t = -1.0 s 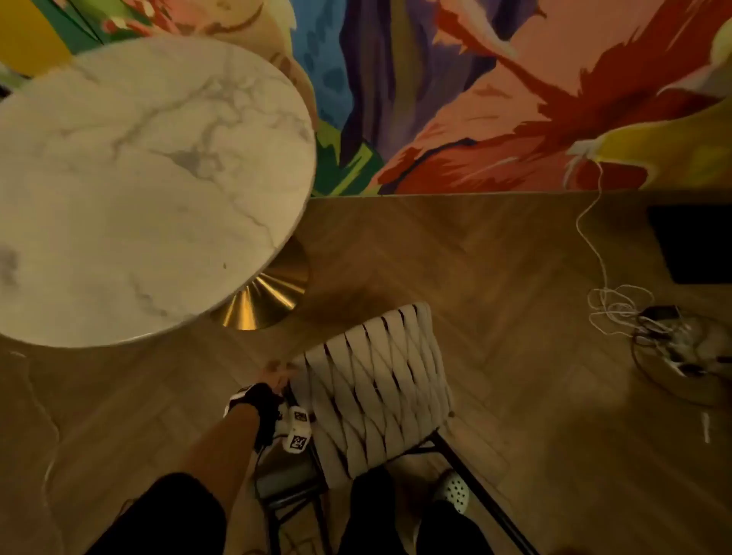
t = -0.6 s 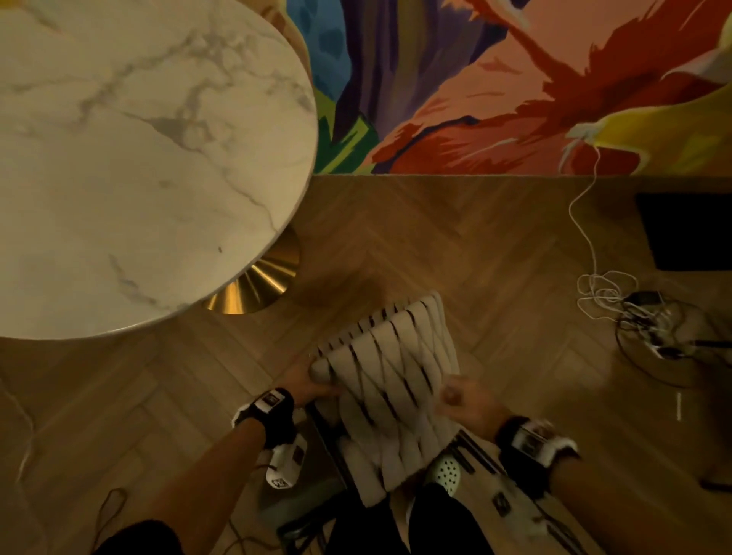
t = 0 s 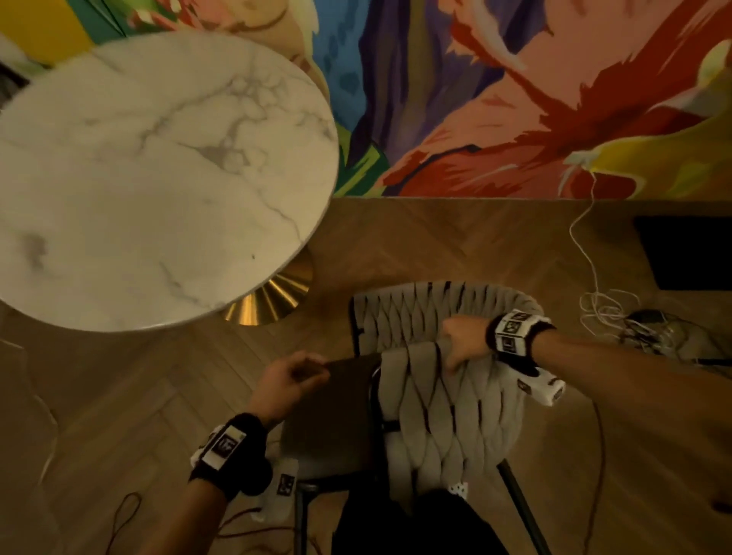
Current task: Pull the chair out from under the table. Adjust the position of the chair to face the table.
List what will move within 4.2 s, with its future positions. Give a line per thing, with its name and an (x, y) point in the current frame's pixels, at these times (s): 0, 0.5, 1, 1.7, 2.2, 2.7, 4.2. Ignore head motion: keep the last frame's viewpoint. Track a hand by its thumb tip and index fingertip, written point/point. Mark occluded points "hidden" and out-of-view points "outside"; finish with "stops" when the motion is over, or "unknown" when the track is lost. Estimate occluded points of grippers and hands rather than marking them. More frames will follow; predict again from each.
gray woven-back chair: (400, 395) (459, 318) (449, 361) (447, 351) (450, 365) (458, 370) (445, 249)
left hand: (327, 377)/(332, 366) (352, 427)/(358, 430) (315, 447)/(317, 454) (373, 465)/(370, 470) (390, 505)/(397, 509) (383, 498)/(386, 494) (366, 315)/(366, 317)
right hand: (440, 375)/(446, 354) (481, 401)/(489, 393) (459, 491)/(452, 474) (456, 490)/(444, 454) (470, 521)/(473, 492) (557, 440)/(561, 431) (531, 311)/(539, 312)

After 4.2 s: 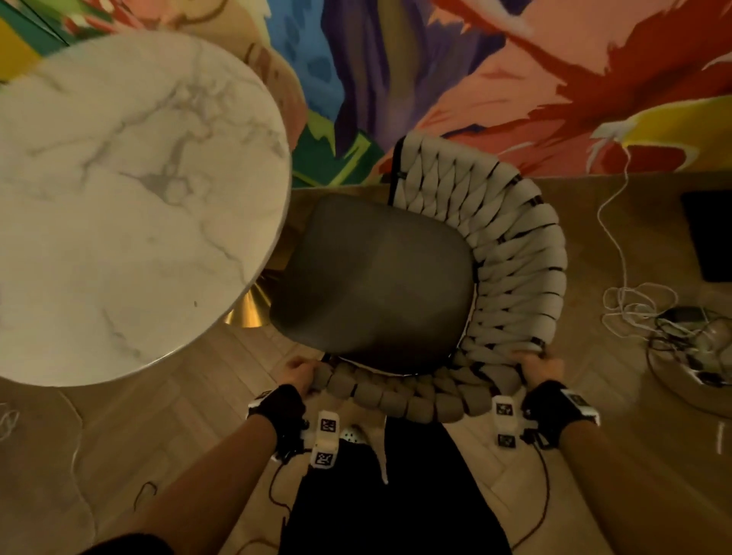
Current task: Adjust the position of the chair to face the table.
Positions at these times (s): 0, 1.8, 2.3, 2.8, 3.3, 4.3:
gray woven-back chair: (414, 281) (386, 186) (376, 184) (374, 185) (373, 195) (383, 203)
left hand: (318, 363)/(320, 363) (321, 295)/(318, 300) (310, 292)/(322, 304) (325, 295)/(318, 295) (318, 303)/(298, 306) (321, 321)/(306, 320)
right hand: (512, 357)/(524, 354) (482, 138)/(496, 155) (476, 215)/(473, 221) (453, 258)/(457, 243) (454, 277)/(467, 259) (470, 235)/(480, 244)

